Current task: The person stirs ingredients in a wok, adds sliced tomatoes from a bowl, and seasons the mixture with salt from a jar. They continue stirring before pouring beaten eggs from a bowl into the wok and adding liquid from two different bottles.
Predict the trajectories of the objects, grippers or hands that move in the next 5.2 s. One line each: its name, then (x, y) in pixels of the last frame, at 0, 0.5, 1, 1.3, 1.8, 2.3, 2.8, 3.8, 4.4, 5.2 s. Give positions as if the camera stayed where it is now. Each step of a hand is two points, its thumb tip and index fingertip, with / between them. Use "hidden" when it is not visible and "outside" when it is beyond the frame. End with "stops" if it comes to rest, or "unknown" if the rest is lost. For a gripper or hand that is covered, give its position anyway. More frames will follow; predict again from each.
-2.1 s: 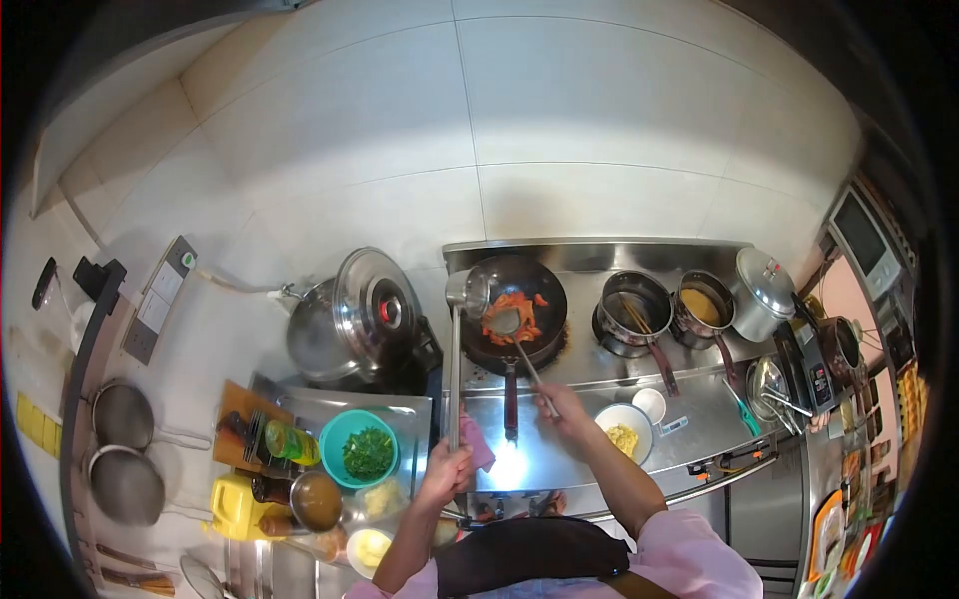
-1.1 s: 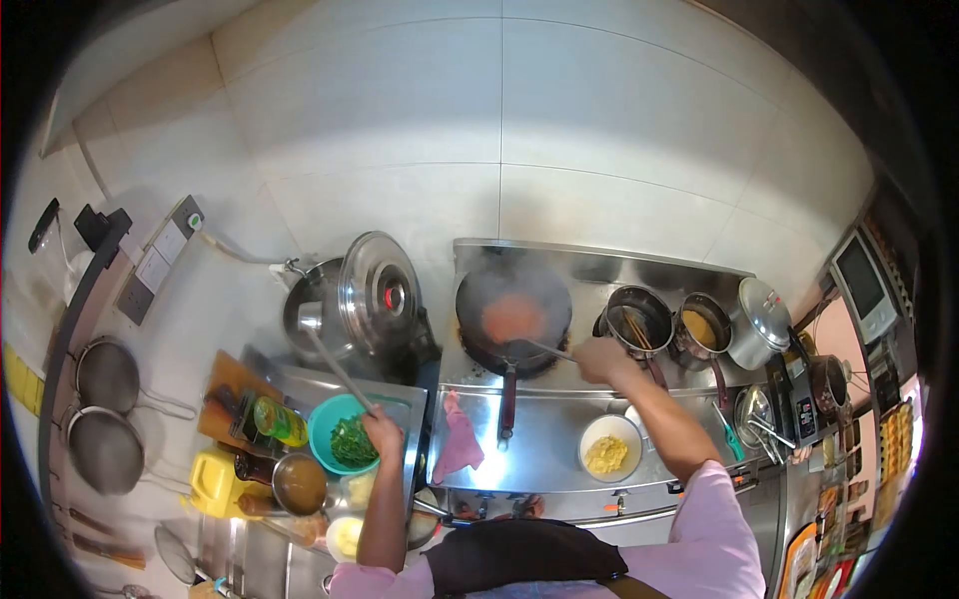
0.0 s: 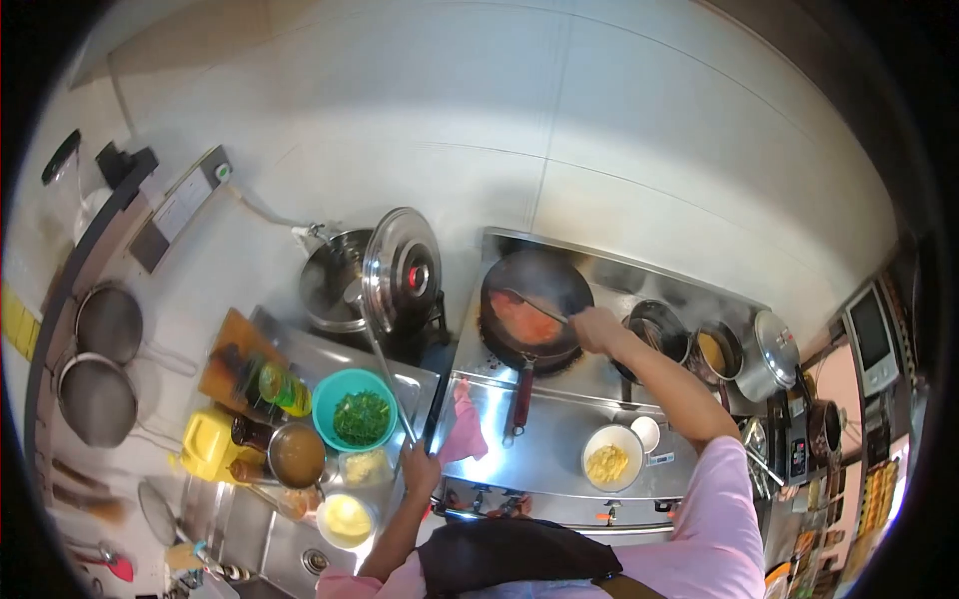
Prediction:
steel cooking ladle: (539, 307) (558, 336) (568, 347) (571, 342) (601, 353) (620, 350) (586, 358) (549, 356) (541, 353) (572, 367)
brown seasoning shaker jar: (247, 470) (247, 470) (242, 480) (260, 448) (494, 340) (486, 327) (435, 361) (246, 475) stops
dark sauce bottle with yellow cap: (250, 433) (250, 433) (250, 433) (250, 433) (250, 433) (250, 433) (250, 433) (250, 433) (242, 434) (457, 383)
sliced tomatoes: (526, 317) (545, 319) (534, 320) stops
left hand: (429, 454)/(420, 439) (265, 483)/(253, 491) (248, 467)/(228, 474) (277, 442)/(244, 447) (503, 359)/(487, 332) (494, 345)/(484, 323) (463, 374)/(427, 349) (248, 468)/(228, 477) (250, 432)/(228, 436) (443, 371)/(436, 359)
right hand: (586, 332)/(580, 328) (601, 379)/(596, 367) (603, 391)/(599, 376) (606, 389)/(599, 373) (613, 407)/(614, 389) (627, 410)/(630, 392) (624, 391)/(618, 383) (567, 407)/(573, 387) (563, 390)/(567, 374) (527, 401)/(512, 403)

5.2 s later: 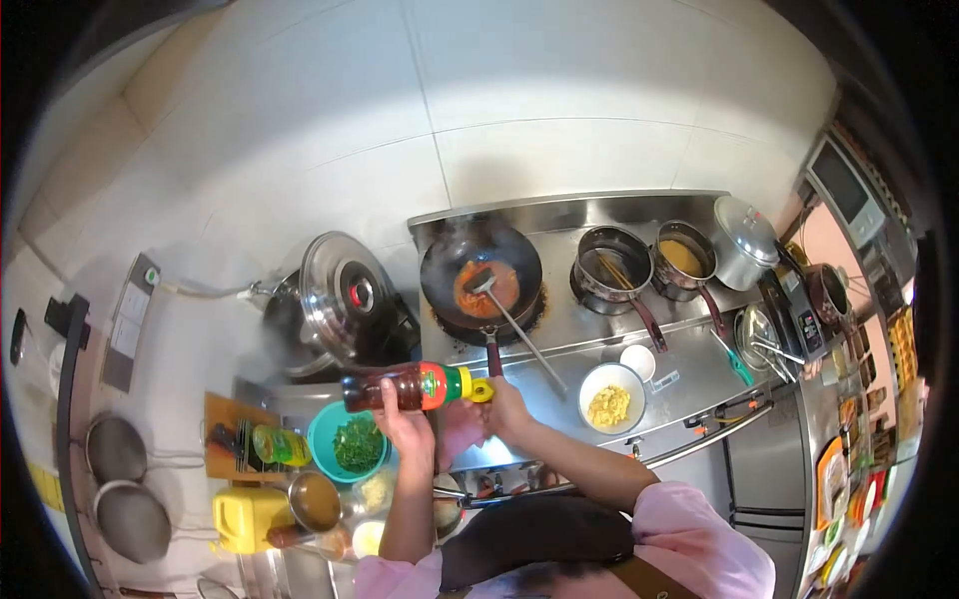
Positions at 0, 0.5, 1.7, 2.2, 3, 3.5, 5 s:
steel cooking ladle: (518, 331) (543, 313) (526, 316) stops
dark sauce bottle with yellow cap: (408, 388) (432, 240) (302, 430) (254, 490) (265, 488) stops
green bottle with yellow label: (280, 446) (280, 446) (280, 446) (280, 446) (262, 421) (402, 348) (367, 319)
left hand: (384, 384)/(378, 373) (441, 234)/(426, 229) (313, 427)/(293, 425) (260, 485)/(248, 494) (249, 420)/(244, 415) (384, 340)/(385, 332) (350, 312)/(352, 303)
right hand: (484, 380)/(472, 386) (560, 359)/(556, 346) (416, 407)/(406, 416) (456, 417)/(451, 413) (412, 431)/(411, 405) (511, 339)/(509, 334) (462, 308)/(448, 310)

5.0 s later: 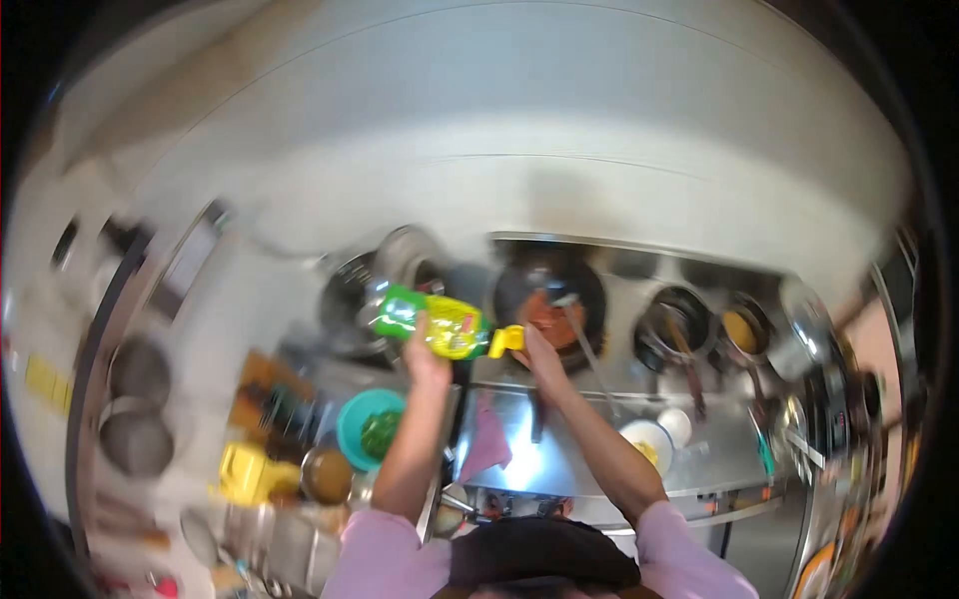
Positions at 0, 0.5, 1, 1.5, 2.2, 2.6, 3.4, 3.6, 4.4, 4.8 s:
steel cooking ladle: (584, 344) (591, 353) (579, 342) (596, 344) (606, 346) (604, 342) (577, 358) (595, 341) (597, 352) (575, 336)
green bottle with yellow label: (435, 323) (291, 386) (309, 405) stops
left hand: (420, 313)/(423, 304) (306, 390)/(282, 383) (324, 410)/(297, 407) (330, 426)/(306, 420) (381, 439)/(363, 425) (396, 445)/(381, 431) (439, 451)/(431, 438) (440, 455)/(433, 443) (441, 462)/(436, 448) (450, 463)/(445, 451)
right hand: (529, 337)/(514, 333) (595, 394)/(597, 380) (601, 391)/(602, 385) (622, 376)/(621, 373) (628, 369)/(632, 370) (625, 363)/(631, 366) (604, 380)/(605, 386) (620, 374)/(622, 373) (634, 365)/(638, 363) (597, 361)/(599, 363)

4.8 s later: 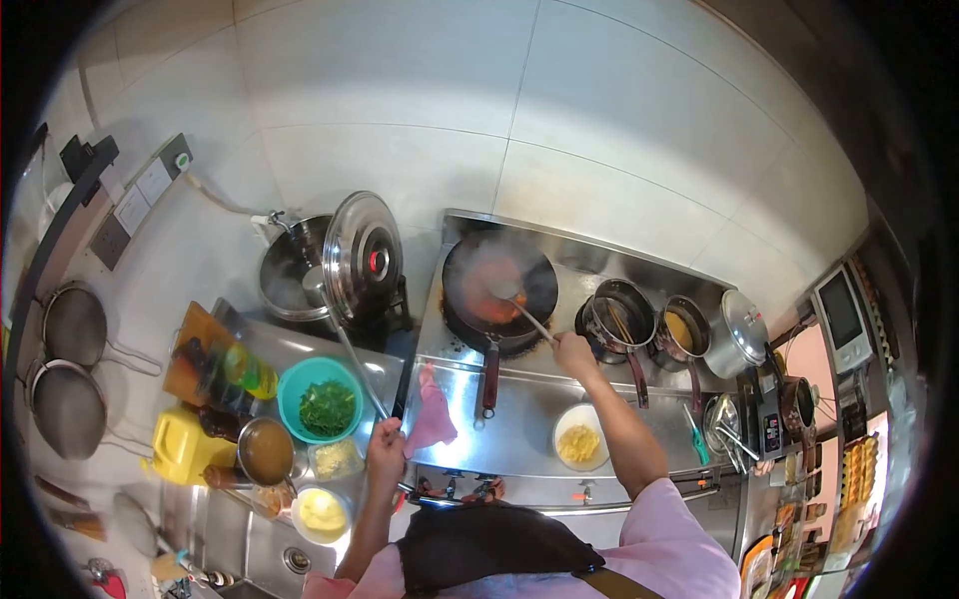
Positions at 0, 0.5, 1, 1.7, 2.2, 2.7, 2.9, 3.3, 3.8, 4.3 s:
steel cooking ladle: (529, 316) (544, 327) (563, 308) (539, 307) (562, 305) (518, 284) (536, 321) (542, 341) (571, 351) (557, 322)
large white bowl: (581, 437) (581, 437) (581, 437) (581, 437) (581, 437) (581, 437) (581, 437) (581, 437) (586, 436) (568, 421)
yellow scrambled eggs: (577, 443) (577, 443) (577, 443) (577, 443) (577, 443) (577, 443) (577, 443) (577, 443) (580, 441) (549, 431)
sliced tomatoes: (493, 291) (501, 305) (493, 306) (495, 297) (498, 299) (499, 299) (507, 308) (514, 298) (515, 296) (520, 291)
left hand: (403, 436)/(397, 423) (406, 443)/(401, 428) (416, 443)/(412, 433) (419, 449)/(416, 438) (444, 442)/(439, 432) (496, 385)/(492, 394) (479, 382)/(476, 391) (476, 391)/(484, 403) (568, 448)/(567, 452) (532, 439)/(535, 440)
right hand: (552, 340)/(553, 343) (568, 346)/(572, 349) (601, 300)/(609, 302) (570, 310)/(570, 307) (599, 294)/(603, 297) (553, 311)/(551, 303) (575, 347)/(567, 335) (572, 385)/(566, 373) (605, 389)/(597, 372) (592, 357)/(585, 345)

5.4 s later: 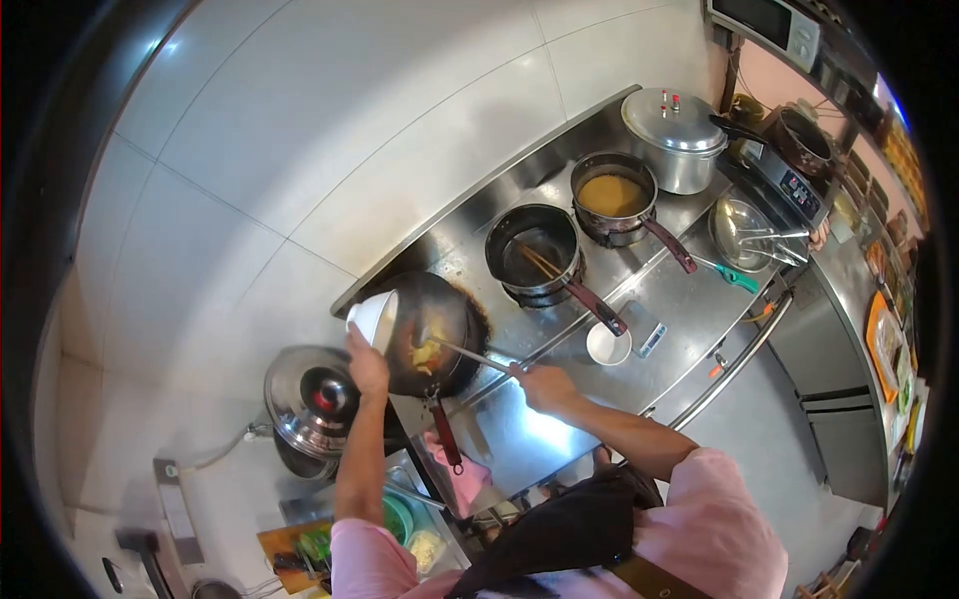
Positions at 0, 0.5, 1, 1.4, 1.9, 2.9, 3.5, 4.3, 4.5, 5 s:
steel cooking ladle: (472, 355) (444, 369) (435, 367) (464, 385) (453, 364) (451, 363) (438, 387) (426, 347) (400, 332) (405, 398)
large white bowl: (373, 322) (376, 335) (361, 330) (349, 345) (361, 374) (465, 509) (592, 422) (584, 414) stops
sliced tomatoes: (430, 359) (430, 359) (430, 359) (430, 359) (423, 362) (417, 357) (405, 361) (407, 357) (408, 360) (405, 378)
left hand: (370, 351)/(350, 325) (372, 351)/(350, 337) (362, 357)/(334, 336) (354, 375)/(323, 359) (365, 402)/(366, 389) (468, 537)/(464, 520) (582, 444)/(574, 430) (446, 438)/(456, 436) (457, 436)/(458, 434) (453, 427)/(452, 435)
right hand: (528, 389)/(515, 368) (502, 416)/(491, 388) (504, 413)/(495, 393) (501, 420)/(497, 407) (497, 402)/(493, 395) (505, 377)/(497, 366) (492, 400)/(495, 405) (456, 345)/(457, 348) (425, 322)/(428, 326) (450, 387)/(444, 380)

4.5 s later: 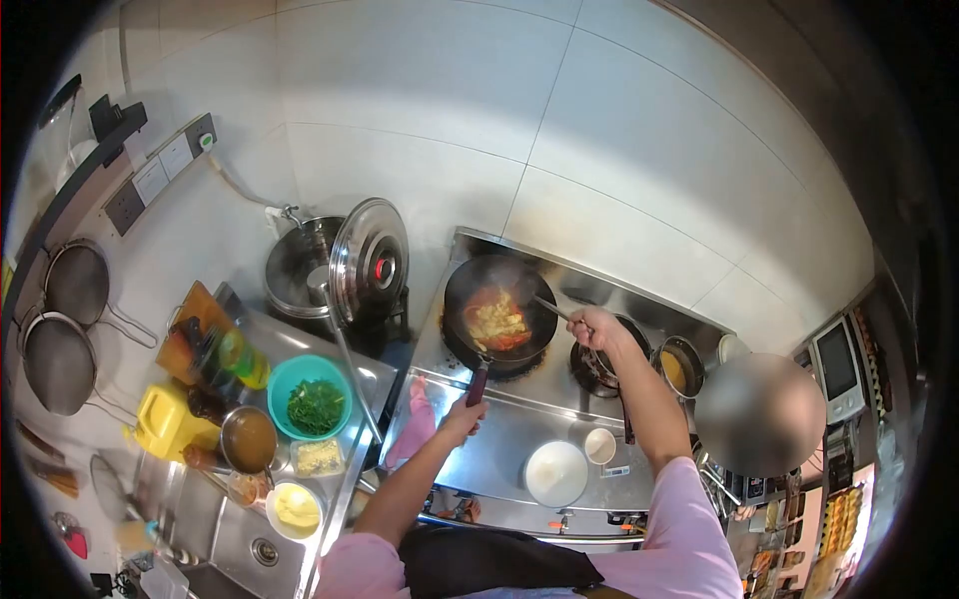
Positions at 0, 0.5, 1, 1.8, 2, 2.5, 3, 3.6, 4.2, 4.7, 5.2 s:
steel cooking ladle: (548, 305) (551, 347) (546, 379) (537, 367) (547, 347) (548, 326) (547, 305) (539, 362) (538, 354) (543, 343) (535, 344)
yellow scrambled eggs: (499, 317) (504, 328) (511, 298) (503, 317) (497, 312) (492, 310) (492, 310) (492, 310) (492, 310) (503, 307) (508, 316)
sliced tomatoes: (498, 322) (503, 332) (509, 291) (498, 324) (500, 317) (492, 322) (492, 322) (492, 322) (494, 321) (502, 319) (503, 325)
handful of chopped green onions: hidden hidden hidden hidden hidden hidden hidden (310, 405) (314, 394) (313, 407) (347, 378)
left hand: (488, 404)/(482, 404) (495, 396)/(486, 400) (489, 427)/(482, 434) (488, 393)/(480, 397) (484, 404)/(477, 402) (438, 474)/(442, 474) (421, 474)/(421, 468) (327, 422)/(311, 402) (315, 392)/(314, 391) (310, 387)/(312, 388) (345, 355)/(347, 353)
right hand: (570, 319)/(572, 323) (602, 371)/(589, 364) (587, 417)/(582, 404) (568, 408)/(569, 399) (580, 383)/(577, 383) (581, 354)/(581, 360) (575, 321)/(570, 323) (578, 399)/(567, 380) (566, 400)/(561, 382) (569, 378)/(563, 368) (550, 386)/(547, 379)

